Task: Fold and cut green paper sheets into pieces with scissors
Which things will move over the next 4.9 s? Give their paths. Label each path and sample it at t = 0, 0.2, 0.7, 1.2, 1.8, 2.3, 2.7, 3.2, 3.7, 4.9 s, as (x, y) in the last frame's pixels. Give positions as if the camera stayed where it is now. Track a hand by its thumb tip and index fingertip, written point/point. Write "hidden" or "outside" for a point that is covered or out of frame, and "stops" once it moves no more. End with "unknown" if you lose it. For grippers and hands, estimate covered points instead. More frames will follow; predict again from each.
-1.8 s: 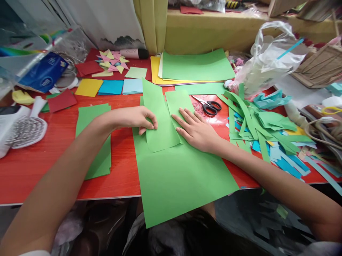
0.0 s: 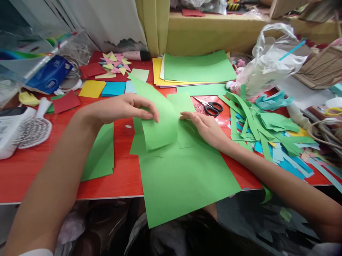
green paper strip: (159, 114) (179, 129) (194, 114) (194, 124) (187, 122) (187, 122) (187, 122) (187, 122) (187, 122) hidden
green paper strip: (140, 137) (140, 137) (140, 137) (140, 137) (156, 126) (140, 164) (125, 197) (146, 190) (148, 188) hidden
left hand: (154, 118)/(157, 122) (168, 131)/(173, 140) (152, 111)/(146, 102) (157, 112)/(150, 103) (154, 103)/(156, 105) unknown
right hand: (190, 114)/(179, 115) (185, 120)/(182, 106) (207, 114)/(197, 103) (184, 121)/(176, 111) (186, 128)/(180, 108) (184, 127)/(180, 129) (174, 140)/(165, 132) (158, 181)/(158, 152) (158, 174)/(156, 147) unknown

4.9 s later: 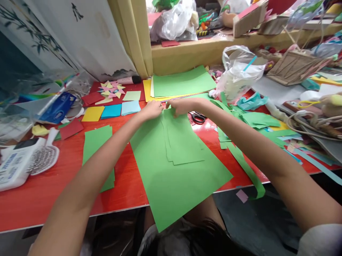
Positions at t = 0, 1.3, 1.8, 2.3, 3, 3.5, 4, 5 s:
green paper strip: hidden (177, 116) (176, 114) (162, 111) (157, 112) (111, 121) (101, 154) hidden
stack of green paper strips with a cream strip: (98, 155) (98, 155) (98, 155) (98, 155) (98, 155) (98, 155) (98, 155) (108, 165)

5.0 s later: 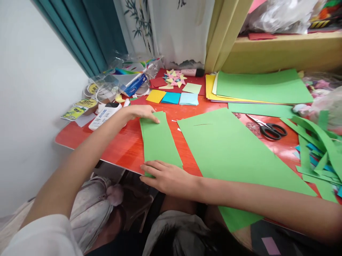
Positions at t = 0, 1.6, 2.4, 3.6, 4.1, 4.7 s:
stack of green paper strips with a cream strip: (159, 142) (229, 116) (227, 117) (226, 117) (231, 114) (229, 116)
left hand: (160, 124)/(158, 122) (204, 111)/(208, 96) (201, 116)/(205, 106) (200, 115)/(203, 110) (209, 107)/(207, 100) (209, 116)/(214, 103)
right hand: (151, 181)/(142, 178) (268, 124)/(285, 99) (263, 124)/(268, 113) (262, 126)/(262, 113) (262, 127)/(263, 124) (264, 132)/(275, 125)

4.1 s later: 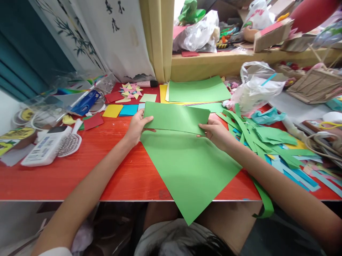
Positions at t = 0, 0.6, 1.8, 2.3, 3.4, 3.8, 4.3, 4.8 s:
left hand: (155, 116)/(154, 110) (156, 124)/(156, 113) (154, 123)/(154, 115) (154, 122)/(154, 114) (155, 122)/(155, 115) (159, 125)/(158, 118) (159, 127)/(159, 120) (159, 128)/(159, 123)
right hand: (198, 125)/(198, 123) (202, 129)/(207, 121) (200, 124)/(200, 128) (201, 123)/(205, 129) (201, 122)/(199, 119) (202, 124)/(202, 121) (201, 124)/(203, 123) (201, 125)/(200, 123)

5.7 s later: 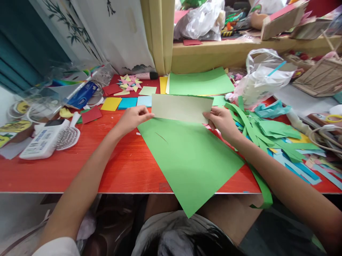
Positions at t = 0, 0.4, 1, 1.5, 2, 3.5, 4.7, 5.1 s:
stack of green paper strips with a cream strip: (181, 108) (175, 116) (173, 119) (177, 121) (173, 119) (173, 112) (178, 117) (176, 116)
left hand: (154, 116)/(148, 119) (161, 136)/(159, 138) (160, 134)/(159, 135) (168, 122)/(167, 123) (276, 118)/(285, 115) (154, 115)/(148, 101) (153, 112)/(148, 102) (152, 117)/(152, 108)
right hand: (204, 114)/(210, 120) (198, 120)/(202, 125) (195, 124)/(199, 127) (195, 126)/(197, 129) (195, 123)/(197, 126) (202, 115)/(200, 119) (202, 116)/(204, 100) (202, 116)/(198, 103)

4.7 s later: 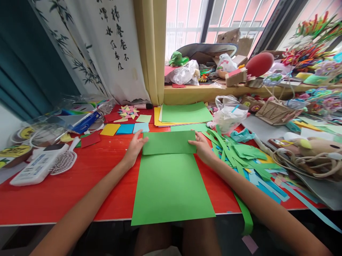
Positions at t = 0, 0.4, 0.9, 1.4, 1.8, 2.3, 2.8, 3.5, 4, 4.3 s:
stack of green paper strips with a cream strip: (169, 142) (167, 142) (166, 141) (167, 145) (169, 142) (167, 142) (146, 151) (107, 169) stops
left hand: (148, 139)/(144, 130) (147, 143)/(147, 135) (148, 142)/(148, 143) (144, 144)/(151, 143) (146, 137)/(145, 130) (153, 144)/(151, 138) unknown
right hand: (188, 142)/(189, 129) (187, 142)/(184, 132) (190, 144)/(184, 139) (190, 137)/(188, 133) (191, 139)/(189, 132) (188, 141)/(184, 136) (174, 158)/(169, 147) (169, 165)/(163, 155) (167, 167)/(162, 155) (166, 171)/(162, 154)

